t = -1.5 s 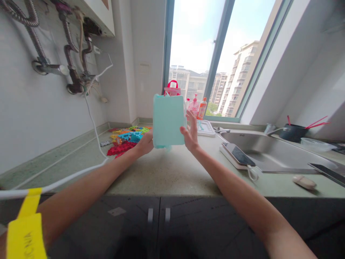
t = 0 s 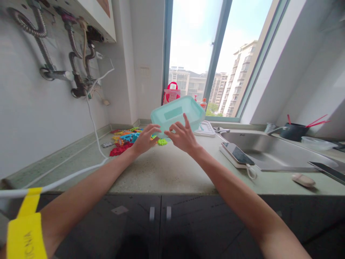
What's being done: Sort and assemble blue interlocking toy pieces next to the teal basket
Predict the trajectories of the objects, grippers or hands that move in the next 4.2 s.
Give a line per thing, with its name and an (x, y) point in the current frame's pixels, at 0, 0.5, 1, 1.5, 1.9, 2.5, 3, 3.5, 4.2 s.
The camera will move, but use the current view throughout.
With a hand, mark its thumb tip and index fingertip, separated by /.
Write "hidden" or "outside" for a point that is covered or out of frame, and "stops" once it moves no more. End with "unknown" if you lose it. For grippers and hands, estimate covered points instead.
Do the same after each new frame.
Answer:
teal plastic basket: (177, 117) (193, 120) (196, 125) (199, 130) (203, 132) (205, 132) (208, 132) stops
left hand: (161, 136)/(160, 132) (156, 135)/(152, 143) (153, 140)/(148, 145) (153, 140)/(147, 144) (154, 142)/(153, 146) (154, 141)/(153, 146) (154, 141)/(149, 145) (154, 142)/(148, 145) (148, 135)/(146, 139)
right hand: (170, 134)/(164, 134) (185, 130)/(181, 130) (187, 130)/(183, 129) (190, 132)/(185, 129) (193, 131)/(188, 128) (196, 130)/(192, 127) (200, 130)/(196, 128) (202, 131)/(200, 129) (175, 141)/(170, 141)

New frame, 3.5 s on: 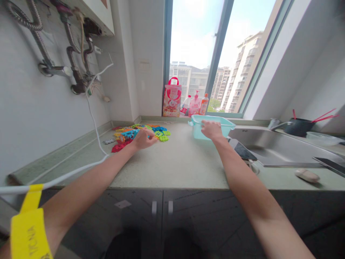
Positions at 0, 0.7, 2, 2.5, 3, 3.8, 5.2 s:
left hand: (155, 138)/(149, 141) (149, 131)/(147, 136) (128, 124)/(120, 130) unknown
right hand: (203, 127)/(202, 124) (176, 137)/(171, 137) (176, 145)/(172, 144) (176, 145)/(172, 144) (176, 145)/(172, 144) (168, 147)/(165, 142) (168, 151)/(170, 151)

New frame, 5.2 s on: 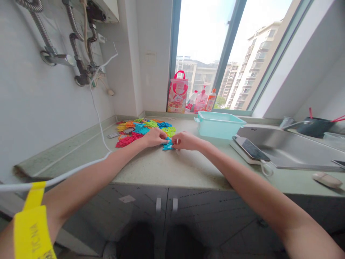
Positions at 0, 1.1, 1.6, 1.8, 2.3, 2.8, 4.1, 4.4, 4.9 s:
bunch of blue triangular toy pieces: (168, 145) (186, 136) (176, 143) (171, 147) stops
left hand: (169, 142)/(166, 143) (141, 121)/(141, 120) (169, 131)/(163, 136) (172, 142)/(168, 144) (165, 132)/(165, 134) (164, 141)/(164, 135) (163, 137)/(159, 134) (162, 136)/(158, 131) (165, 138)/(164, 130)
right hand: (174, 147)/(175, 147) (189, 136)/(188, 135) (173, 142)/(172, 138) (175, 148)/(175, 148) (173, 143)/(177, 145) (178, 137)/(174, 136) (188, 129)/(187, 127) (184, 129)/(180, 126) (171, 138)/(166, 136)

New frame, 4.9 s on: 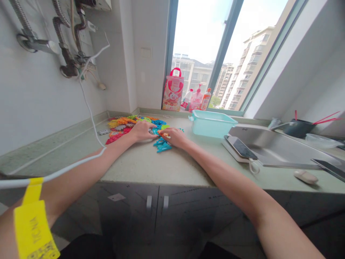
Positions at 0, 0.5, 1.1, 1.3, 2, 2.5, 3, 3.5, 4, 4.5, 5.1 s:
blue square toy piece: (155, 132) (156, 130) (163, 125) (174, 118) (179, 130) hidden hidden hidden hidden hidden hidden
blue square toy piece: hidden hidden hidden hidden (142, 130) (154, 118) (182, 118) (178, 128) hidden hidden hidden
left hand: (158, 136)/(157, 128) (156, 133)/(154, 128) (165, 127)/(166, 129) (163, 126)/(162, 123) (144, 133)/(141, 129) (150, 122)/(150, 122) (152, 124)/(154, 122) (154, 130)/(154, 130) (165, 130)/(169, 126) (172, 135)/(175, 128) (173, 137)/(175, 128)
right hand: (163, 136)/(159, 134) (165, 134)/(164, 133) (165, 128)/(162, 122) (176, 122)/(174, 117) (182, 129)/(179, 127) (174, 125)/(171, 118) (184, 119)/(183, 118) (182, 127)/(180, 124) (181, 128)/(177, 128) (183, 129)/(178, 126) (180, 152)/(174, 144)

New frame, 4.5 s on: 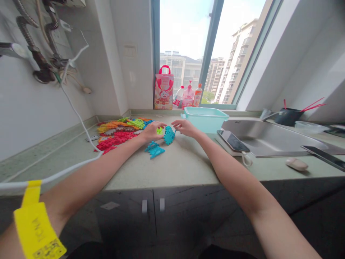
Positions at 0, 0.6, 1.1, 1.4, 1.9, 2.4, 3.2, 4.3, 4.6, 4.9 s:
right hand: (175, 128)/(170, 125) (173, 152)/(168, 144) (171, 126)/(171, 121) (171, 136)/(171, 132) (171, 139)/(169, 136) (171, 139)/(170, 137) (173, 140)/(170, 133) (169, 137)/(168, 131) stops

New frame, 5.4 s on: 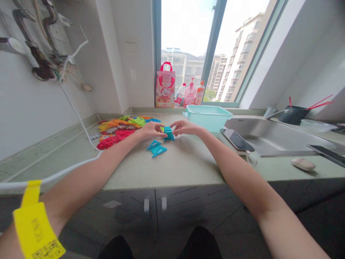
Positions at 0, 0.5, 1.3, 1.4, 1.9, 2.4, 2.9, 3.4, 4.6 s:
bunch of blue triangular toy pieces: (157, 149) (157, 149) (157, 149) (157, 149) (157, 149) (157, 149) (157, 149) (157, 149) (209, 100)
stack of blue square toy pieces: (169, 133) (168, 133) (168, 134) (168, 134) (177, 112) (201, 107) hidden hidden hidden
left hand: (167, 137)/(167, 129) (167, 138)/(166, 134) (160, 136)/(166, 126) (156, 133)/(163, 124) (151, 130)/(157, 124) stops
right hand: (171, 136)/(169, 130) (170, 137)/(166, 130) (169, 141)/(169, 134) (168, 140)/(170, 137) (174, 119)/(180, 116) (196, 107)/(203, 111) (199, 109)/(209, 106) (199, 107)/(204, 103) (205, 102)/(213, 97)

